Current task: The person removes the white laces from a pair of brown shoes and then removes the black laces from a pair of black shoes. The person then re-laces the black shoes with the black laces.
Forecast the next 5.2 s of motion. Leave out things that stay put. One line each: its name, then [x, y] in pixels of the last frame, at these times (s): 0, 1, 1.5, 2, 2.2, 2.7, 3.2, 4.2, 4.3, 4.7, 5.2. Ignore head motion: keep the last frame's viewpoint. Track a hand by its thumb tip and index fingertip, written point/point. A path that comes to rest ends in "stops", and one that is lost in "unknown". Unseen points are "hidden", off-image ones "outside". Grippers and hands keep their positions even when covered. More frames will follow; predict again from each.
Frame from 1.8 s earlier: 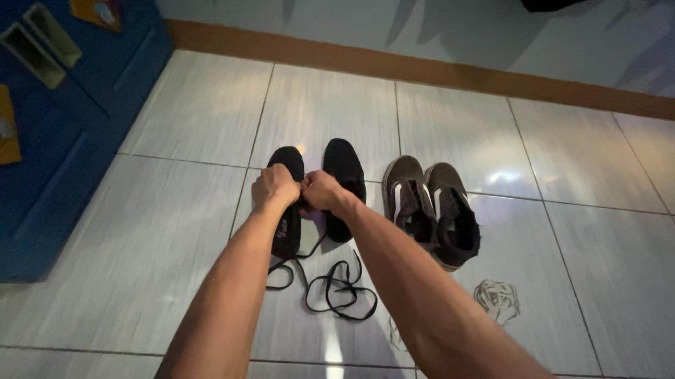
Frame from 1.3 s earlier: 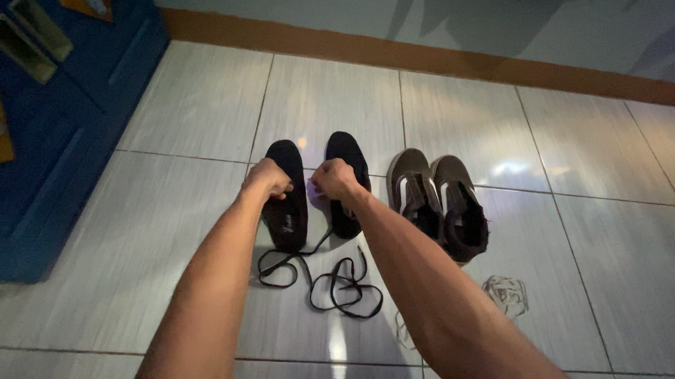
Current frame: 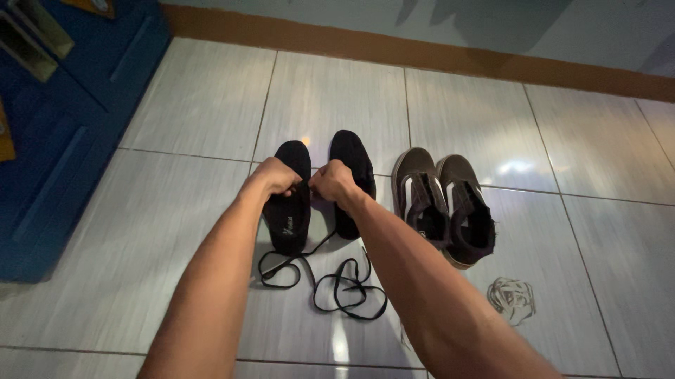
left hand: [299, 182]/[294, 187] [274, 168]/[272, 156] [270, 172]/[260, 166] [260, 188]/[264, 190] [258, 190]/[266, 186] [255, 194]/[254, 196] [257, 198]/[264, 190] [261, 186]/[261, 189] [259, 193]/[262, 191] [246, 177]/[226, 161] [250, 166]/[223, 161]
right hand: [314, 179]/[313, 186] [303, 181]/[307, 176] [281, 161]/[281, 164] [280, 177]/[277, 173] [279, 177]/[276, 171] [280, 180]/[277, 172] [280, 185]/[278, 178] [274, 186]/[273, 183] [273, 187]/[272, 182] [294, 185]/[307, 160] [294, 187]/[302, 184]

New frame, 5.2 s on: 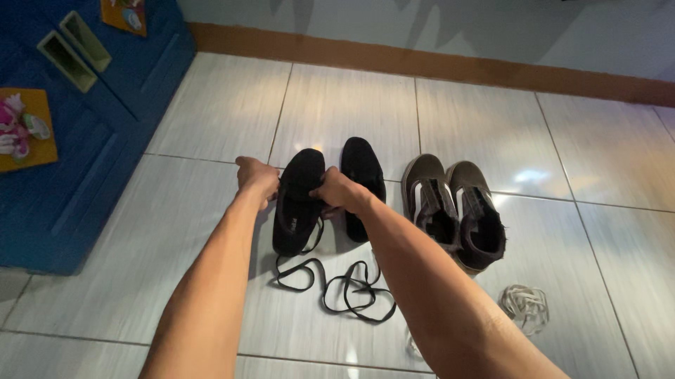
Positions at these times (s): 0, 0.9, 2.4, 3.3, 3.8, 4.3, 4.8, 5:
black shoe: [298, 203] [284, 208] [297, 209] [298, 210] [299, 203] [293, 205] [288, 210] [288, 210]
black shoelace: [297, 261] [318, 235] [283, 166] [257, 172] [249, 162] [254, 165] [287, 130] [285, 130]
left hand: [269, 173]/[244, 168] [267, 171]/[263, 151] [248, 98]/[252, 86] [191, 62]/[170, 43] [114, 13]/outside [183, 27]/[174, 5] [295, 19]/[299, 6] [275, 16]/[281, 11]
right hand: [309, 193]/[317, 190] [305, 182]/[308, 167] [290, 180]/[291, 175] [321, 194]/[323, 180] [321, 193]/[321, 178] [306, 198]/[310, 183] [282, 132]/[289, 141] [295, 66]/[289, 76]

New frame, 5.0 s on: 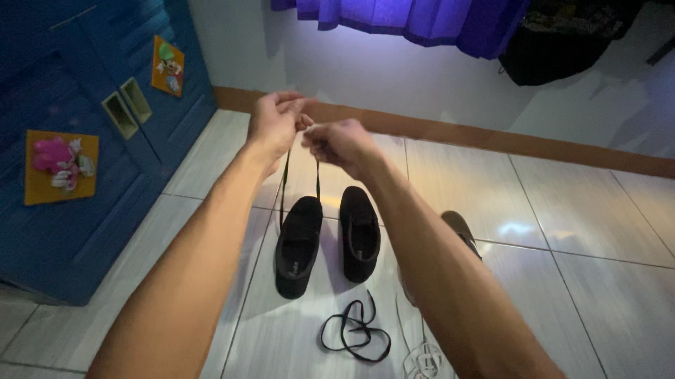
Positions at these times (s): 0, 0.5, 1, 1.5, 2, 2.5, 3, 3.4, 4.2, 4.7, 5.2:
black shoelace: [301, 181] [307, 176] [312, 172] [301, 225] [279, 219] [279, 220] [279, 220] [279, 221] [266, 231] [277, 231] [269, 239]
left hand: [301, 98]/[305, 94] [314, 101]/[318, 100] [324, 98]/[327, 97] [291, 161]/[288, 147] [277, 243]/[271, 239] [275, 243]/[278, 240] [274, 244]/[278, 240] [270, 240]/[280, 242] [191, 177]/[167, 175] [278, 240]/[274, 243] [230, 169]/[241, 173]
right hand: [313, 133]/[307, 139] [324, 121]/[316, 115] [335, 101]/[325, 103] [314, 164]/[313, 172] [294, 233]/[295, 231] [288, 236]/[290, 235] [287, 236]/[290, 235] [285, 236]/[286, 235] [317, 246]/[310, 225] [315, 248]/[323, 221] [316, 247]/[325, 222]

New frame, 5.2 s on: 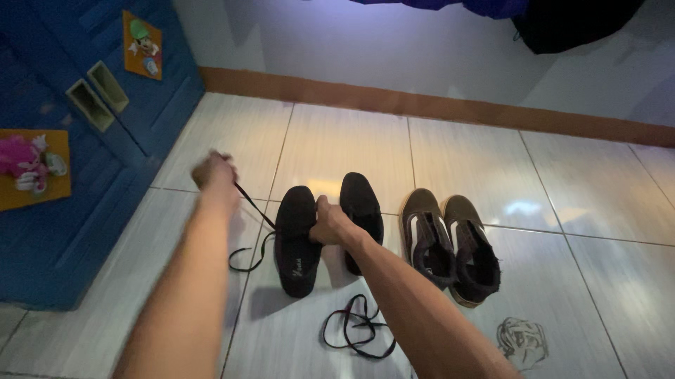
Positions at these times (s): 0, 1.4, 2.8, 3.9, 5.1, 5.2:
black shoelace: [263, 228] [280, 232] [257, 247] stops
left hand: [214, 155]/[227, 160] [300, 219]/[305, 214] [299, 227]/[306, 230] [308, 228]/[305, 237] [309, 229]/[306, 232] [312, 228]/[307, 229]
right hand: [312, 236]/[321, 208] [317, 228]/[323, 224] [322, 227]/[320, 221] stops

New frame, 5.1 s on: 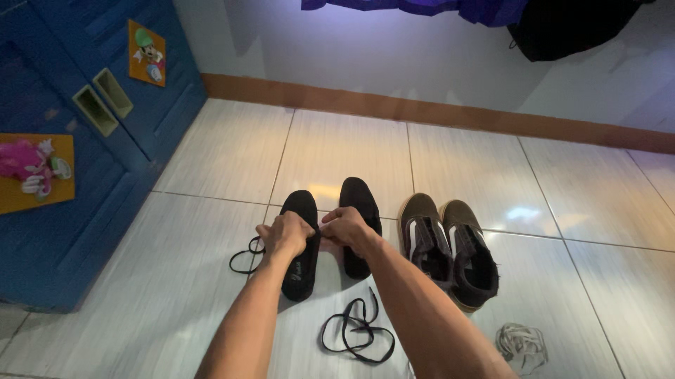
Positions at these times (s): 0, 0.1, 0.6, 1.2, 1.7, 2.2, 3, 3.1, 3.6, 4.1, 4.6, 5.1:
black shoelace: [256, 249] [257, 250] [257, 250] [258, 244] [297, 232] [302, 228] [307, 225] [306, 216] [302, 206] [304, 206] [312, 203] [297, 210]
left hand: [311, 233]/[307, 235] [314, 232]/[308, 232] [305, 240]/[295, 216] [309, 230]/[310, 225] [274, 232]/[264, 227] [285, 239]/[265, 233] [290, 192]/[284, 200] [303, 185]/[301, 186] [301, 192]/[304, 185] [303, 195]/[307, 186] [312, 195]/[309, 190] [305, 199]/[290, 186]
right hand: [324, 230]/[323, 223] [324, 230]/[324, 224] [323, 223]/[327, 226] [316, 225]/[319, 230] [321, 218]/[327, 229] [352, 191]/[363, 197] [336, 153]/[330, 153] [316, 146]/[311, 145] [308, 175]/[304, 166] [315, 170]/[311, 168] [323, 153]/[320, 150] [301, 219]/[302, 204]

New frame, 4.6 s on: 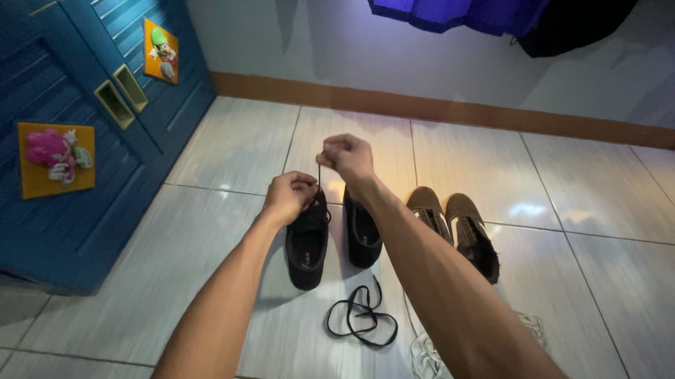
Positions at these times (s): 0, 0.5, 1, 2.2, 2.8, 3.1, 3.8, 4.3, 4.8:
black shoelace: [319, 196] [304, 203] [306, 202] [310, 214] [309, 215] [312, 216] [310, 214] [312, 215] [306, 219]
left hand: [318, 188]/[316, 183] [312, 192]/[297, 180] [309, 191]/[305, 180] [279, 206]/[289, 217] [305, 210]/[310, 208] [308, 208]/[303, 207] [309, 204]/[305, 208] [314, 197]/[300, 209] [290, 209]/[276, 219]
right hand: [329, 147]/[326, 144] [308, 211]/[308, 197] [310, 204]/[305, 194] [332, 198]/[335, 204] [312, 207]/[309, 205] [316, 209]/[310, 206] [312, 212]/[315, 192] [313, 216]/[319, 205] [325, 225]/[332, 219]

